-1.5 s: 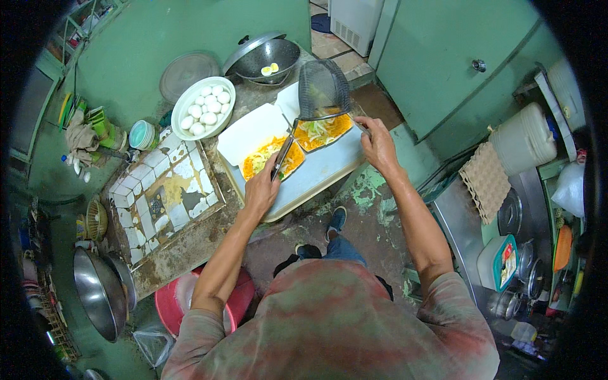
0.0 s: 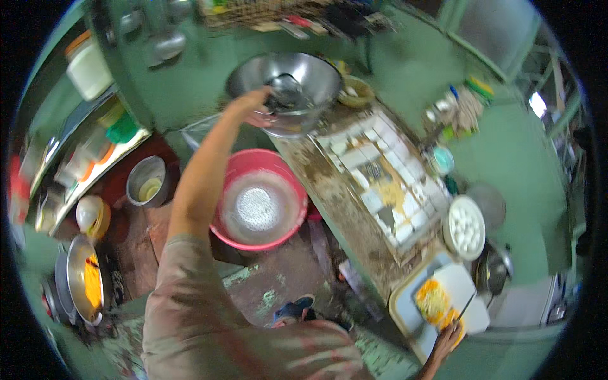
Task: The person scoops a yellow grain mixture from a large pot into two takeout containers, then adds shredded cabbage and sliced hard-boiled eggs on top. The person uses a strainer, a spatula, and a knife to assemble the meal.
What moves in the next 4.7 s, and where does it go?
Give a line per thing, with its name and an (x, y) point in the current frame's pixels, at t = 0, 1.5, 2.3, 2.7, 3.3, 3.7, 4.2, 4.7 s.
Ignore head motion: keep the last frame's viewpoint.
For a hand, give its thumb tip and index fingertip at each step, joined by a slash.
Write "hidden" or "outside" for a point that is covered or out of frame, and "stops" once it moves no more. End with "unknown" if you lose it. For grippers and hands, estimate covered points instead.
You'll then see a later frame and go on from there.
wire mesh strainer with black handle: (288, 92) (313, 100) stops
table knife: (465, 310) (451, 318) (455, 334) (451, 335) (445, 328) (453, 322) (444, 329) (452, 325)
left hand: (268, 94)/(268, 96) (380, 273)/(377, 276) (400, 276)/(396, 280) (408, 278)/(404, 282) (404, 278)/(400, 282) stops
right hand: (453, 326)/(455, 321) (446, 333)/(448, 330) (447, 347)/(448, 346) (452, 347)/(455, 342) (448, 339)/(451, 333) (456, 335)/(458, 330) (437, 335)/(443, 331) (443, 338)/(447, 336)

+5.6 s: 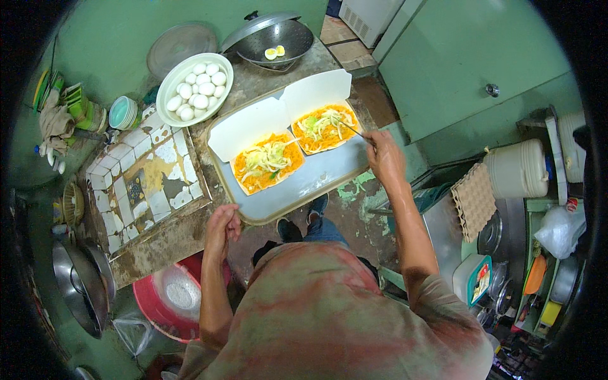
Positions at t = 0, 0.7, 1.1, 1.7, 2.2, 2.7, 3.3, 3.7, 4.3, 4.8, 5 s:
table knife: (353, 130) (295, 160) (289, 157) (301, 156) (307, 162) (266, 177) (276, 169) (263, 149) (290, 131) (282, 177) (275, 174)
left hand: (230, 208)/(238, 208) (226, 206)/(234, 205) (223, 209)/(230, 207) (218, 213)/(226, 212) (214, 216)/(222, 214) (215, 216)/(223, 213) (216, 217)/(223, 214) (214, 220)/(221, 217) (212, 219)/(220, 217) (223, 211)/(230, 210) (229, 206)/(237, 204)
right hand: (367, 147)/(365, 137) (317, 173)/(316, 165) (307, 175)/(304, 165) (311, 170)/(310, 158) (316, 174)/(313, 161) (289, 192)/(281, 179) (298, 180)/(291, 169) (282, 145)/(274, 143) (314, 133)/(305, 130) (308, 174)/(304, 169) (299, 170)/(296, 163)

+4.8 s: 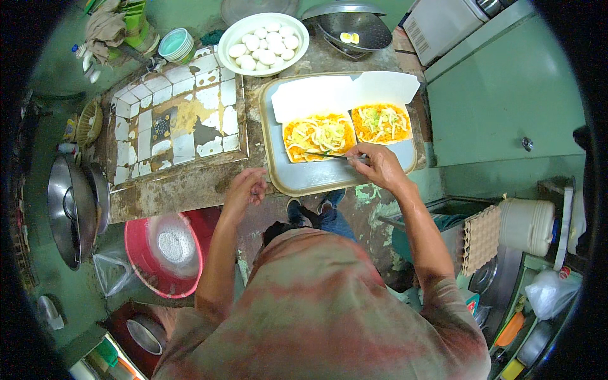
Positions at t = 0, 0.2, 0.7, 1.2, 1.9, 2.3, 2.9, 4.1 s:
table knife: (330, 155) (322, 151) (336, 141) (358, 140) (401, 148) (416, 142) (376, 151) (289, 167)
hard-boiled egg half: (355, 38) (355, 38) (355, 38) (355, 38) (355, 38) (357, 41) (338, 36) (284, 145)
left hand: (259, 171)/(265, 173) (268, 168)/(273, 169) (253, 168)/(260, 168) (247, 146)/(253, 148) (346, 41)/(344, 31) (346, 48)/(348, 41) (333, 52)/(342, 45) (279, 144)/(287, 145)
right hand: (356, 161)/(353, 154) (348, 154)/(346, 147) (352, 158)/(351, 154) (368, 162)/(369, 155) (409, 170)/(409, 161) (420, 157)/(419, 152) (374, 170)/(374, 162) (292, 184)/(294, 175)

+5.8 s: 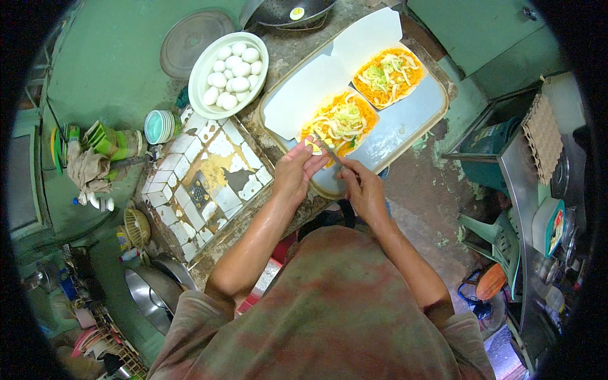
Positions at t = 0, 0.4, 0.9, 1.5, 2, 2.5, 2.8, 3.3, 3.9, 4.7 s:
table knife: (332, 155) (335, 164) (342, 140) (351, 136) (409, 130) (449, 86) (447, 62) (385, 126) (358, 143) (373, 132)
hard-boiled egg half: (313, 145) (318, 140) (322, 134) (327, 124) hidden hidden hidden hidden hidden hidden
hard-boiled egg half: (296, 13) (296, 13) (296, 13) (296, 13) (296, 13) (292, 21) (304, 4) (337, 117) (337, 133) (341, 118)
left hand: (309, 147)/(315, 140) (312, 139)/(321, 134) (317, 133)/(322, 128) (330, 127)/(331, 119) (342, 99)/(342, 94) (295, 18)/(286, 14) (308, 7)/(303, 4) (340, 102)/(336, 94) (335, 128)/(337, 120) (343, 113)/(343, 103)
right hand: (345, 172)/(342, 164) (347, 175)/(343, 164) (355, 155)/(350, 152) (371, 149)/(362, 145) (422, 145)/(414, 136) (461, 102)/(453, 96) (463, 78)/(454, 73) (397, 134)/(389, 122) (374, 159)/(369, 147) (387, 144)/(379, 134)

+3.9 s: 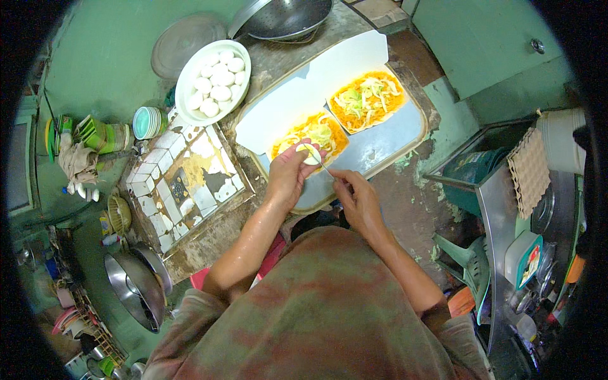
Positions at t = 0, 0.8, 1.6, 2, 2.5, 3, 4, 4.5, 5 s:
table knife: (324, 168) (339, 161) (347, 128) (361, 132) (362, 128) (368, 116) (388, 115) (420, 105) (413, 25)
hard-boiled egg half: (308, 154) (314, 140) (329, 117) (345, 114) (349, 111) (350, 104) (369, 95) (314, 57) (303, 16)
left hand: (305, 151)/(309, 141) (313, 137)/(317, 126) (329, 113)/(334, 108) (341, 110)/(346, 107) (347, 107)/(354, 104) (350, 101)/(355, 96) (367, 90)/(374, 90) (322, 51)/(320, 47) (301, 13)/(299, 14)
right hand: (338, 185)/(335, 173) (351, 174)/(345, 162) (362, 146)/(354, 141) (370, 144)/(368, 135) (374, 146)/(372, 135) (382, 135)/(375, 129) (396, 124)/(395, 116) (424, 105)/(417, 100) (428, 34)/(422, 31)

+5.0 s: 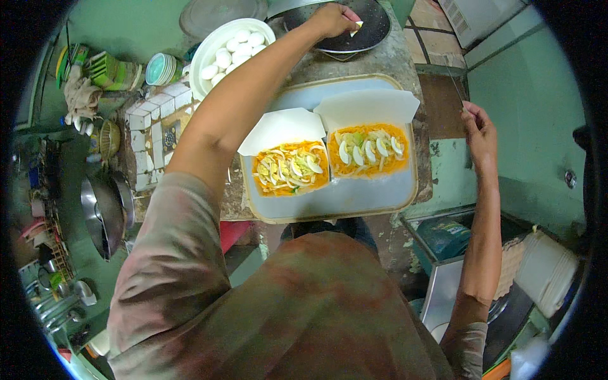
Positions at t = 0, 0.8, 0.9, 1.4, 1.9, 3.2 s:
table knife: (460, 96) (348, 27) (359, 20) stops
white takeout container of yellow food: (289, 161) (289, 161) (289, 161) (281, 166) (281, 166) (371, 106)
white takeout container of yellow food: (368, 142) (368, 142) (368, 142) (371, 139) (374, 146) (452, 81)
hard-boiled egg half: (356, 28) (341, 43) (341, 43) (341, 43) hidden hidden
left hand: (355, 25)/(353, 24) (204, 152)/(211, 147) (214, 171)/(222, 167) (258, 145)/(260, 152) (255, 138)/(277, 140) (298, 117)/(332, 101)
right hand: (469, 114)/(466, 106) (378, 23)/(371, 16) (415, 48)/(408, 41) (401, 120)/(406, 125) (415, 122)/(399, 126) (481, 77)/(452, 75)

